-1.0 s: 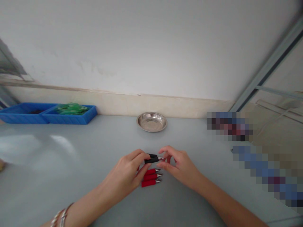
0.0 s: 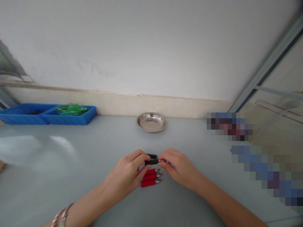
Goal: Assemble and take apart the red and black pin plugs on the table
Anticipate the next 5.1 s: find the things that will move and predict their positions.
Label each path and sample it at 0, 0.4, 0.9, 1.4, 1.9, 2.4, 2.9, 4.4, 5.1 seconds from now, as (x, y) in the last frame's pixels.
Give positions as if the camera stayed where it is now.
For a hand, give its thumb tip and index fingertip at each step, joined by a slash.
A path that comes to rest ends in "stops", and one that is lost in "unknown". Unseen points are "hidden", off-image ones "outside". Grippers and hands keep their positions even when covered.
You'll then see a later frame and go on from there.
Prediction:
left hand: (147, 164)/(151, 163) (145, 165)/(149, 164) (140, 166)/(145, 167) (145, 163)/(146, 166) (141, 157)/(144, 157) (145, 158)/(146, 160) stops
right hand: (158, 162)/(160, 167) (160, 159)/(161, 161) (175, 155)/(174, 153) (179, 158)/(173, 157) (178, 158)/(171, 156) (162, 159)/(166, 155) (161, 158)/(166, 154) (162, 156)/(163, 159) (161, 158)/(161, 154)

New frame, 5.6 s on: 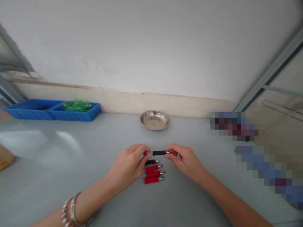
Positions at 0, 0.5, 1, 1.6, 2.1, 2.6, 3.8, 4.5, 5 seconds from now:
black pin plug: (160, 153) (159, 153) (159, 153) (159, 152) (159, 152) (157, 152) (155, 156) (153, 154) (153, 154)
red pin plug: (152, 180) (152, 180) (152, 180) (152, 180) (152, 180) (152, 180) (151, 178) (152, 174) (152, 172)
red pin plug: (153, 175) (153, 175) (153, 175) (153, 175) (153, 175) (153, 175) (153, 175) (156, 169) (155, 167)
left hand: (148, 154)/(149, 156) (148, 154)/(149, 156) (148, 154)/(149, 156) (148, 154)/(149, 156) (148, 153)/(149, 154) (146, 153)/(147, 155) (155, 180)/(155, 174) (151, 174)/(152, 176) (151, 172)/(153, 172)
right hand: (164, 154)/(166, 157) (165, 153)/(167, 159) (165, 154)/(167, 160) (165, 154)/(164, 154) (167, 154)/(164, 153) (167, 155)/(163, 151) (166, 157)/(163, 157) (165, 158)/(163, 159) (166, 159)/(163, 161)

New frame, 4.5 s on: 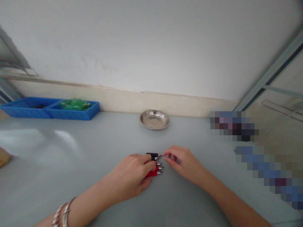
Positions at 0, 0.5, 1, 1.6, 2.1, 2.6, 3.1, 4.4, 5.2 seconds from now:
red pin plug: (151, 174) (152, 172) (151, 175) (151, 171) (152, 169) (154, 168) (156, 164) stops
left hand: (151, 174)/(152, 176) (151, 172)/(152, 172) (150, 177)/(153, 174) (149, 173)/(151, 171) (151, 171)/(152, 172) (155, 172)/(153, 169) (155, 166)/(151, 170) stops
right hand: (166, 158)/(163, 159) (166, 159)/(163, 161) (165, 160)/(163, 161) (161, 164)/(163, 169) (159, 168)/(163, 175) (162, 164)/(166, 173) (163, 160)/(169, 170) (162, 163)/(164, 166) (165, 164)/(162, 163)

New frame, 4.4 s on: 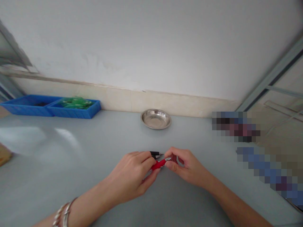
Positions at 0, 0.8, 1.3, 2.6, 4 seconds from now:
red pin plug: (159, 165) (159, 165) (158, 165) (159, 170) (154, 182)
left hand: (157, 168)/(154, 173) (157, 168)/(154, 171) (155, 170)/(152, 172) (156, 176)/(157, 175) (149, 187)/(151, 186)
right hand: (164, 163)/(166, 166) (166, 164)/(163, 163) (164, 162)/(164, 163) (168, 158)/(167, 158) (180, 154)/(177, 155)

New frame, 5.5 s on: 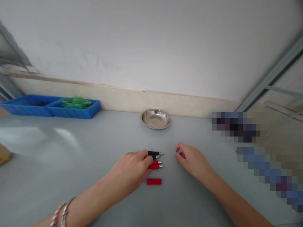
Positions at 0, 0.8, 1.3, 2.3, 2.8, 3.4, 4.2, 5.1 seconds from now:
red pin plug: (154, 167) (156, 166) (157, 164) stops
left hand: (147, 167)/(149, 169) (150, 169)/(150, 168) (152, 167)/(153, 166) (156, 165)/(153, 168) stops
right hand: (179, 154)/(176, 153) (166, 156)/(166, 158) (163, 162)/(164, 169) (164, 161)/(165, 166) (165, 158)/(171, 167) (166, 157)/(173, 167) (165, 156)/(169, 167) (166, 163)/(165, 161)

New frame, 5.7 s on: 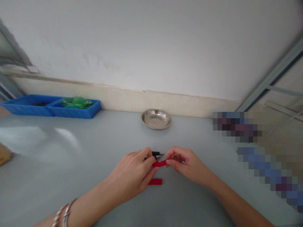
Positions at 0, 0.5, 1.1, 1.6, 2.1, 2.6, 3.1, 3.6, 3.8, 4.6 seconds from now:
red pin plug: (160, 164) (159, 164) (158, 169) stops
left hand: (155, 166)/(154, 170) (155, 166)/(152, 169) (154, 170)/(152, 170) (153, 172)/(153, 170) (149, 165)/(151, 166) (144, 163)/(148, 162) (146, 163)/(148, 165) (146, 166)/(147, 166) (148, 163)/(149, 163) (157, 166)/(154, 162)
right hand: (166, 162)/(166, 164) (168, 160)/(167, 162) (174, 157)/(171, 160) (173, 159)/(171, 161) (174, 157)/(171, 158) (174, 157)/(171, 157) (176, 156)/(172, 157) (172, 157)/(169, 159) (168, 156)/(167, 158) (165, 160)/(167, 168)

